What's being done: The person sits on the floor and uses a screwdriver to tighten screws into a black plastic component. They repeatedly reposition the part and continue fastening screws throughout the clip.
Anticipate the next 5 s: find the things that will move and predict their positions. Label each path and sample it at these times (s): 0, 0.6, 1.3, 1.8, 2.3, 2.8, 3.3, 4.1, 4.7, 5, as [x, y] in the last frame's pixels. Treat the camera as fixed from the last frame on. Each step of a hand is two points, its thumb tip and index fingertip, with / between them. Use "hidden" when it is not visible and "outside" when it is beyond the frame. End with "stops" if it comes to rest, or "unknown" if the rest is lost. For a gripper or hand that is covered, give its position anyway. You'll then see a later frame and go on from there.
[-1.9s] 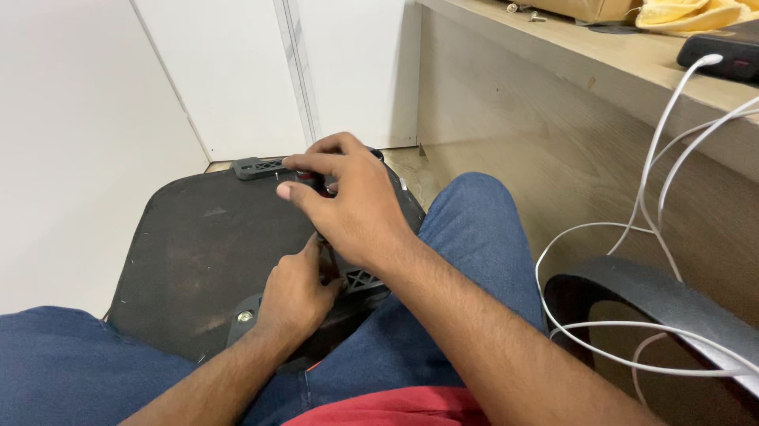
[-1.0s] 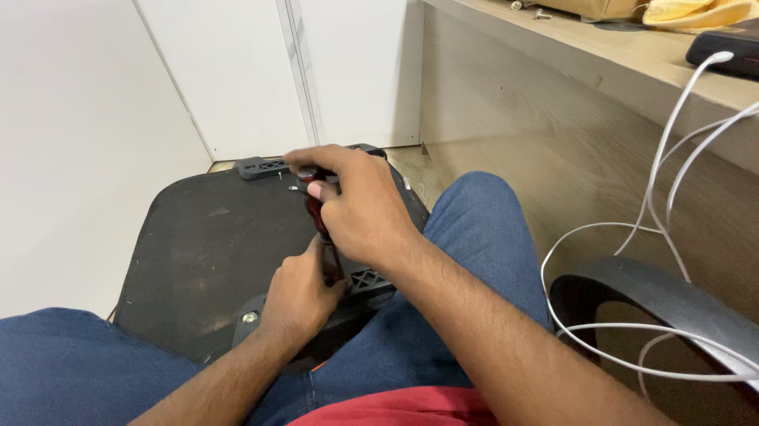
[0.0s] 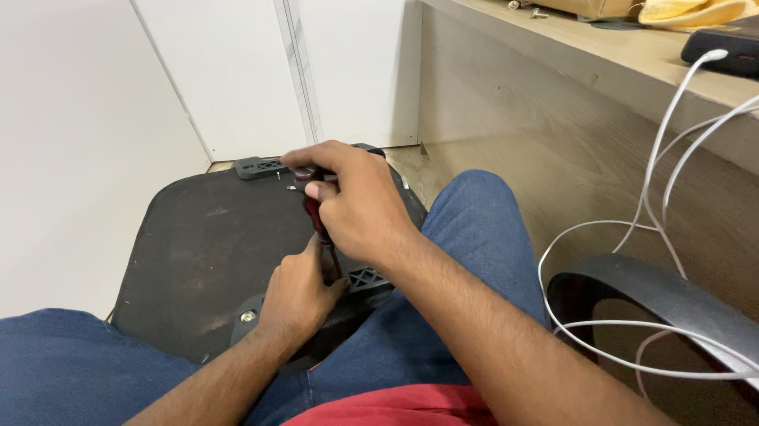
red and black screwdriver: [314, 211] [312, 207] [326, 222] [318, 181] [319, 216] [325, 219] [329, 215] [333, 215] [332, 214] [339, 208]
left hand: [342, 283]/[328, 245] [342, 283]/[327, 228] [340, 286]/[324, 219] [342, 285]/[323, 219] [341, 285]/[321, 219] [340, 284]/[333, 242] [336, 281]/[326, 258] [320, 285]/[320, 264] [336, 282]/[332, 271] [336, 282]/[330, 276]
right hand: [306, 185]/[283, 157] [304, 187]/[291, 162] [302, 188]/[303, 164] [302, 188]/[299, 162] [310, 179]/[296, 164] [313, 176]/[301, 170] [324, 174]/[307, 156] [335, 172]/[315, 151] [332, 180]/[317, 137] [322, 227]/[340, 174]

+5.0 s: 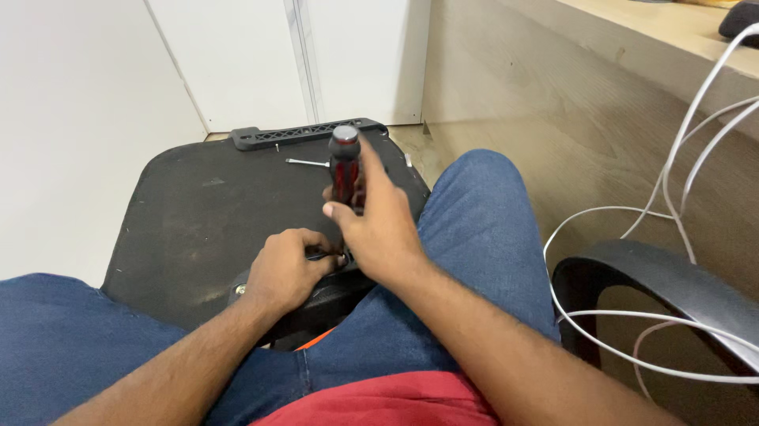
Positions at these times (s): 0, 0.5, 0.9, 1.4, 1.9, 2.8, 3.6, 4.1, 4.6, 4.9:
red and black screwdriver: [344, 185] [331, 189] [330, 184] [324, 195] [341, 187] [328, 185] [319, 198] [323, 184] [309, 200] [336, 184]
left hand: [338, 261]/[331, 255] [335, 245]/[329, 214] [327, 240]/[323, 202] [330, 243]/[317, 205] [338, 253]/[333, 218] [336, 250]/[331, 220] [336, 250]/[328, 227] [335, 252]/[330, 222] [338, 254]/[327, 233] [338, 259]/[330, 213]
right hand: [326, 203]/[346, 149] [327, 211]/[337, 190] [332, 220]/[339, 196] [326, 238]/[340, 229] [340, 226]/[335, 222] [337, 226]/[331, 221] [333, 232]/[331, 227] [328, 231]/[328, 221] [330, 238]/[334, 232] [339, 226]/[337, 224]

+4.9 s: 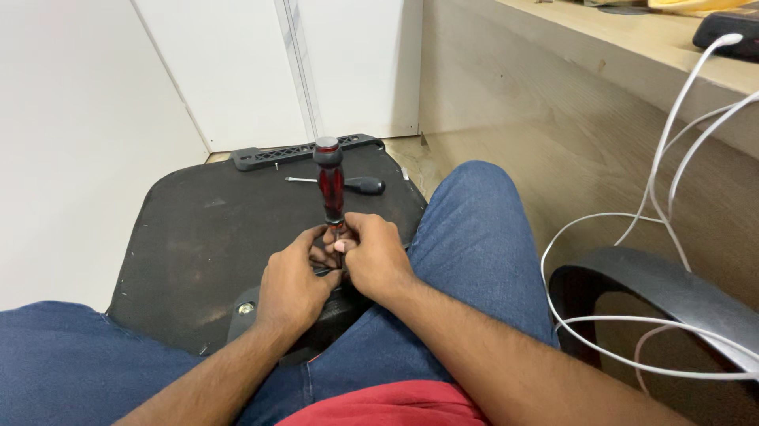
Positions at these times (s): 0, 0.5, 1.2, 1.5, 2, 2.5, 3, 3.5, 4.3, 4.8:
red and black screwdriver: [332, 200] [323, 201] [333, 202] [326, 203] [316, 210] [321, 199] [334, 203] [324, 200] [334, 203] [337, 192]
left hand: [337, 273]/[327, 229] [333, 268]/[326, 229] [338, 272]/[326, 227] [338, 269]/[325, 231] [336, 270]/[325, 230] [335, 267]/[326, 230] [336, 273]/[330, 231] [335, 271]/[328, 238] [338, 273]/[337, 251] [334, 270]/[336, 260]
right hand: [336, 240]/[334, 239] [331, 244]/[330, 239] [337, 243]/[330, 237] [325, 250]/[333, 238] [333, 247]/[332, 243] [326, 249]/[330, 239] [335, 246]/[332, 239] [326, 247]/[334, 239] [336, 245]/[330, 231] [320, 202]/[340, 141]

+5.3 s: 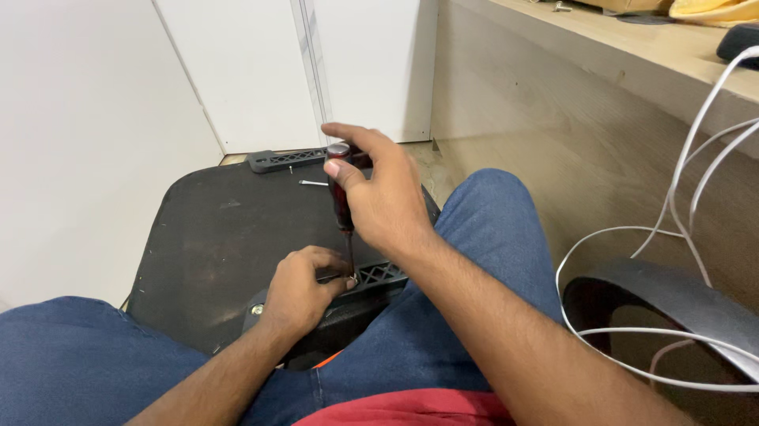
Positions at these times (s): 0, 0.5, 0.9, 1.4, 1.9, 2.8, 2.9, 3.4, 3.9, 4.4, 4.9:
red and black screwdriver: [342, 207] [334, 218] [324, 207] [326, 206] [331, 205] [333, 185] [335, 186] [333, 180] [336, 178] [328, 174] [336, 216]
right hand: [331, 165]/[323, 134] [303, 174]/[306, 149] [314, 169]/[299, 153] [321, 164]/[302, 153] [324, 161]/[306, 152] [306, 178]/[302, 161] [312, 174]/[300, 157] [309, 173]/[302, 159] [313, 172]/[306, 159] [309, 184]/[309, 158] [314, 179]/[316, 155]

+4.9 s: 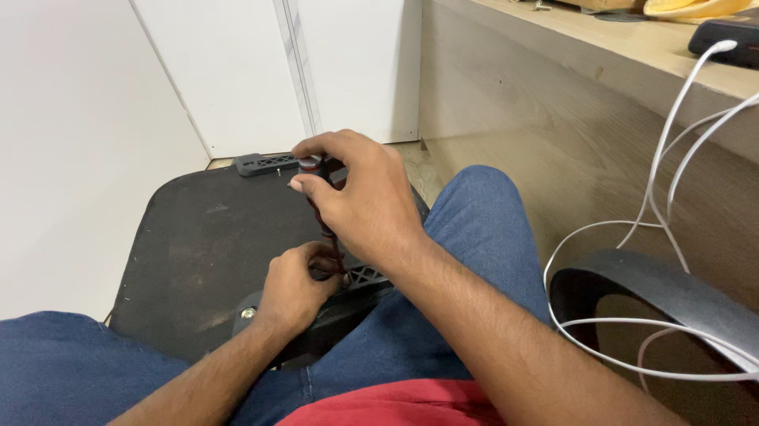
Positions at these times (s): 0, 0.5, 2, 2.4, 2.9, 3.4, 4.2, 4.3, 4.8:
red and black screwdriver: [320, 217] [316, 180] [324, 220] [318, 184] [317, 183] [318, 185] [320, 194] [314, 196] [315, 197]
right hand: [297, 180]/[298, 155] [297, 175]/[289, 158] [301, 180]/[305, 163] [288, 190]/[293, 165] [295, 186]/[295, 168] [299, 190]/[298, 165] [298, 184]/[291, 167] [294, 186]/[283, 168] [295, 189]/[280, 165]

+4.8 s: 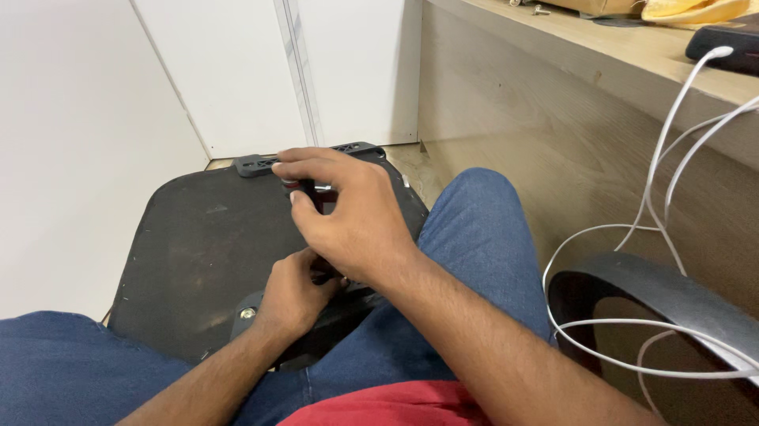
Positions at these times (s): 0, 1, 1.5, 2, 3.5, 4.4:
red and black screwdriver: [314, 200] [323, 185] [325, 183] [333, 184] [330, 217] [318, 186]
right hand: [295, 192]/[280, 168] [309, 183]/[295, 166] [309, 183]/[307, 160] [319, 180]/[313, 162] [318, 183]/[318, 157] [306, 184]/[295, 164]

